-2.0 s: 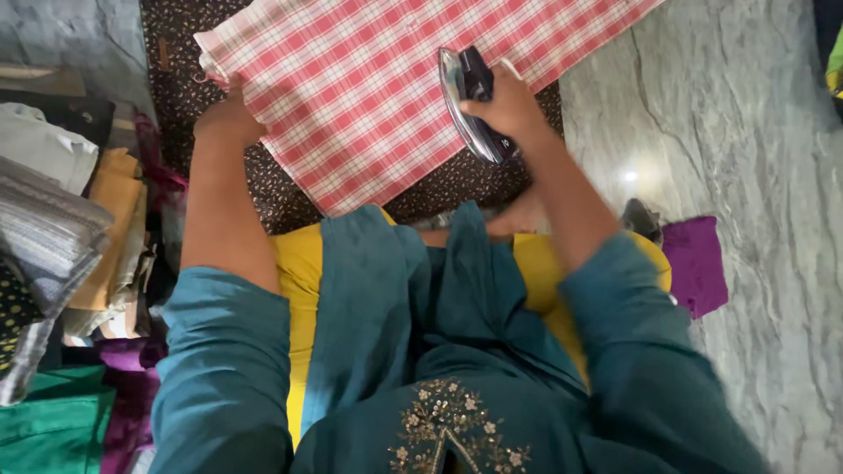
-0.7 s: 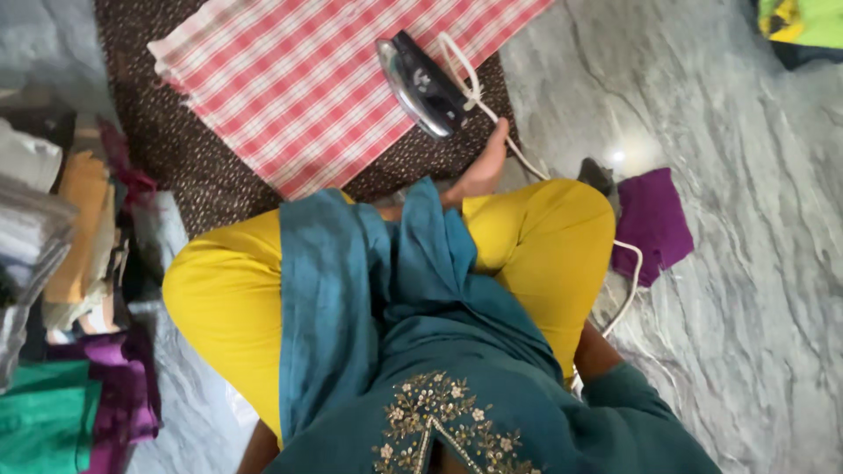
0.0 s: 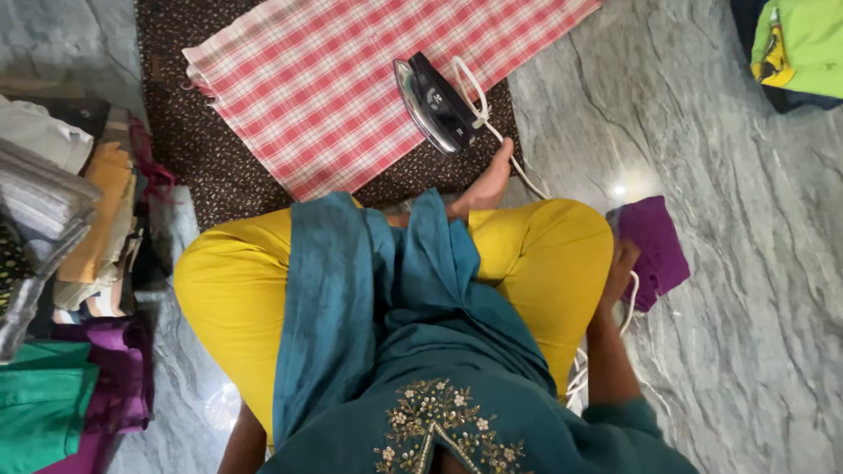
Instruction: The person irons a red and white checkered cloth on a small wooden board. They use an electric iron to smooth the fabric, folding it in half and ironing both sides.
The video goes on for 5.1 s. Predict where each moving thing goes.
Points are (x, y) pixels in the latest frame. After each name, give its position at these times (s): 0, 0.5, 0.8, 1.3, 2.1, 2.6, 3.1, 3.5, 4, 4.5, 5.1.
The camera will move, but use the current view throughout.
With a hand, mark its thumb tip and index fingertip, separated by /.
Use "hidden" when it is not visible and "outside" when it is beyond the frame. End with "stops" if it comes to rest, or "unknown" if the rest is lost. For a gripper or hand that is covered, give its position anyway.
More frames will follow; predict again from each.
black and silver electric iron: (436, 104) (436, 104) (436, 104) (408, 114) (450, 66) (517, 42) (464, 81) (380, 140) (387, 66) (401, 34) (378, 114)
red and white checkered cloth: (375, 76) (375, 76) (375, 76) (374, 52) (387, 50) (390, 42) (395, 42) (387, 43) (391, 40) (387, 49) (388, 50)
left hand: (269, 326)/(242, 306) (209, 204)/(185, 180) (409, 202)/(394, 157) (394, 214)/(370, 175) (382, 207)/(376, 194) (396, 219)/(372, 190) (399, 209)/(375, 185) (395, 213)/(377, 191) (396, 213)/(388, 198) (406, 220)/(394, 207) (393, 212)/(389, 200)
right hand: (596, 246)/(605, 240) (619, 235)/(612, 237) (508, 108)/(517, 86) (414, 114)/(426, 94) (465, 57)/(475, 37) (528, 22)/(548, 19) (466, 73)/(479, 58) (377, 140)/(391, 120) (385, 50)/(407, 48) (398, 6)/(417, 3) (371, 108)/(385, 87)

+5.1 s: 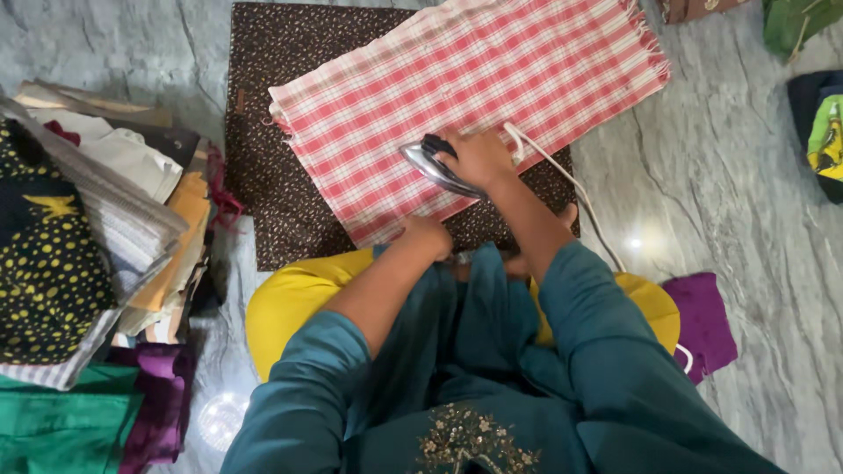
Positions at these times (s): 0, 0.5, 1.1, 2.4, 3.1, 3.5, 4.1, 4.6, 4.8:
black and silver electric iron: (443, 165) (428, 156) (418, 85) (402, 199) (407, 201) (409, 204) (370, 149) (355, 107) (348, 104)
left hand: (439, 256)/(435, 244) (441, 252)/(435, 240) (451, 266)/(440, 250) (494, 460)/(541, 448) outside/(545, 469) (353, 165)/(362, 120) (309, 178)/(315, 171) (315, 190)/(316, 176) (318, 188)/(314, 178)
right hand: (437, 158)/(450, 140) (428, 138)/(442, 129) (420, 59)/(435, 58) (405, 191)/(417, 178) (412, 200)/(418, 180) (406, 194)/(411, 174) (360, 126)/(381, 128) (344, 81)/(365, 82) (336, 81)/(358, 83)

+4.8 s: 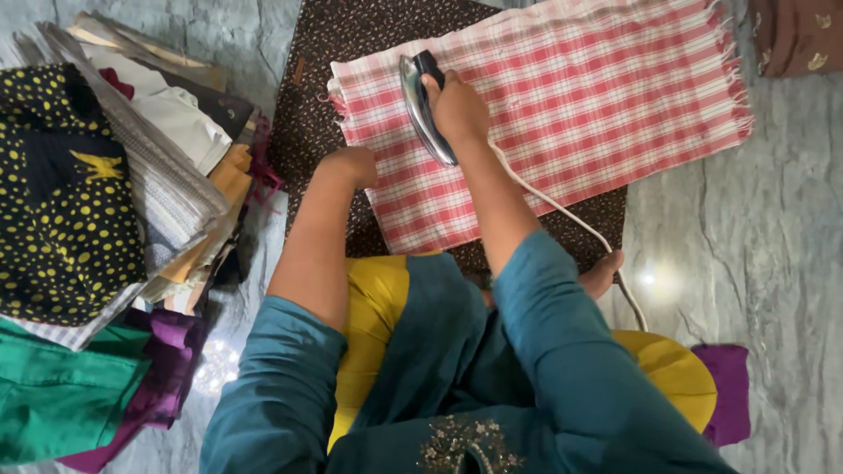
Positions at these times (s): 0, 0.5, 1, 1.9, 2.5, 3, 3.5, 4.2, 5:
black and silver electric iron: (427, 107) (392, 116) (380, 121) (394, 174) (405, 216) (430, 223) (477, 217) (538, 176) (474, 186)
left hand: (371, 183)/(368, 170) (365, 178)/(368, 169) (359, 166)/(361, 160) (348, 143)/(347, 136) (360, 151)/(353, 151) (362, 152)/(353, 147) (363, 151)/(356, 145) (349, 158)/(347, 154) (345, 146)/(351, 138)
right hand: (422, 81)/(441, 86) (382, 88)/(401, 88) (368, 98)/(391, 98) (381, 157)/(403, 153) (399, 212)/(418, 200) (431, 227)/(452, 216) (480, 202)/(500, 203) (547, 151)/(570, 147) (472, 172)/(492, 171)

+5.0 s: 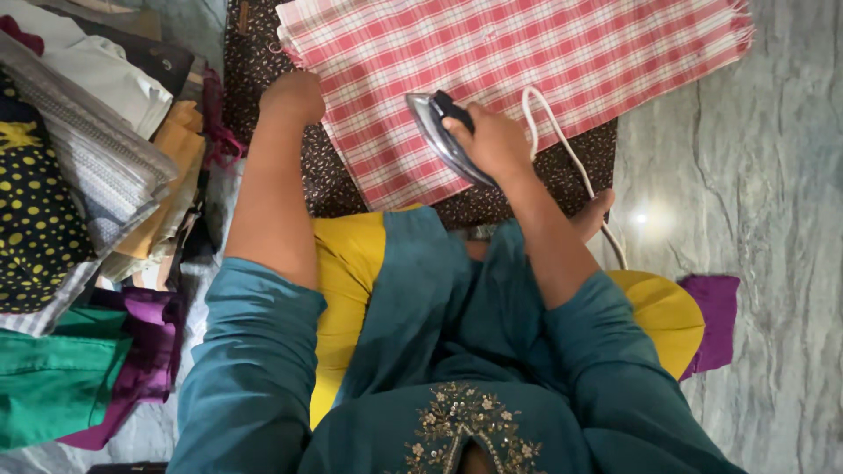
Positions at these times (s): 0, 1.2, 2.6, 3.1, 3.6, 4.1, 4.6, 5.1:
black and silver electric iron: (449, 137) (343, 95) (376, 189) (429, 182) (422, 165) (445, 130) (598, 99) (599, 114)
red and white checkered cloth: (507, 66) (507, 60) (524, 42) (517, 55) (525, 53) (523, 57) (527, 59) (511, 62)
left hand: (307, 100)/(314, 90) (318, 109)/(316, 104) (313, 108)/(313, 91) (337, 131)/(332, 107) (349, 139)/(340, 142) (363, 155)/(339, 134) (367, 154)/(342, 133) (339, 132)/(320, 128)
right hand: (445, 120)/(469, 118) (320, 66)/(341, 62) (374, 196)/(388, 170) (429, 174)/(448, 145) (429, 154)/(445, 126) (460, 117)/(475, 88) (619, 83)/(652, 56) (608, 101)/(650, 52)

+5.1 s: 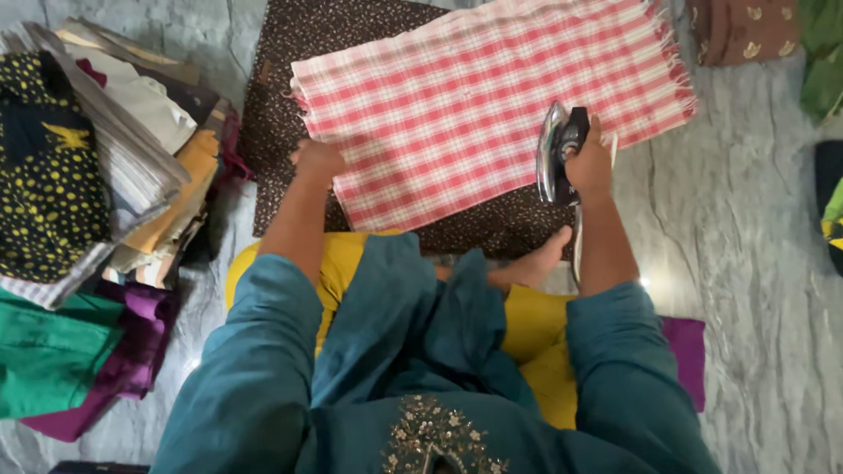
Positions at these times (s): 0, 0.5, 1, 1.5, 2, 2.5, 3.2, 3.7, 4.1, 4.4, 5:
black and silver electric iron: (562, 154) (568, 157) (596, 167) (637, 176) (541, 138) (390, 119) (600, 100) (658, 183) (705, 173) (700, 164) (662, 149)
red and white checkered cloth: (490, 111) (491, 113) (495, 101) (468, 103) (447, 117) (450, 114) (444, 122) (453, 105) (403, 136) (466, 121) (491, 118)
left hand: (340, 159)/(323, 156) (342, 170)/(335, 163) (367, 154)/(342, 105) (322, 149)/(286, 67) (293, 169)/(272, 119) (284, 179)/(270, 131) (278, 175)/(254, 133) (280, 148)/(253, 89) (211, 146)/(179, 82) (374, 69)/(361, 25) (509, 195)/(497, 150)
right hand: (569, 144)/(601, 105) (572, 148)/(600, 119) (599, 150)/(618, 140) (647, 161)/(660, 161) (542, 111)/(556, 115) (388, 112)/(402, 109) (612, 88)/(638, 85) (673, 159)/(683, 169) (731, 153)/(723, 160) (725, 141)/(718, 153) (668, 142)/(680, 141)

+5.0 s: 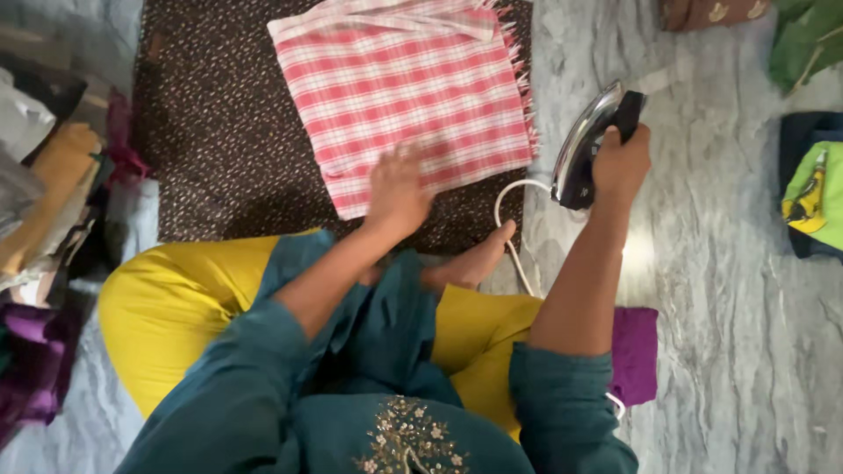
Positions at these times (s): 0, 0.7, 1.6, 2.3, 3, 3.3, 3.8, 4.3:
black and silver electric iron: (595, 147) (577, 207) stops
red and white checkered cloth: (408, 103) (408, 95) (418, 104) (363, 211) (407, 143) (432, 13) (389, 114) (373, 130)
left hand: (436, 193)/(418, 141) (362, 198)/(357, 193) (335, 126)/(310, 116) (150, 165)/(102, 85) outside outside (292, 206)/(298, 193) (263, 194)/(255, 171)
right hand: (613, 125)/(628, 123) (434, 191)/(438, 183) (430, 226)/(438, 220) (629, 259)/(644, 244) (704, 114)/(708, 84) (757, 12)/(745, 16) (464, 203)/(471, 197) (506, 222)/(519, 189)

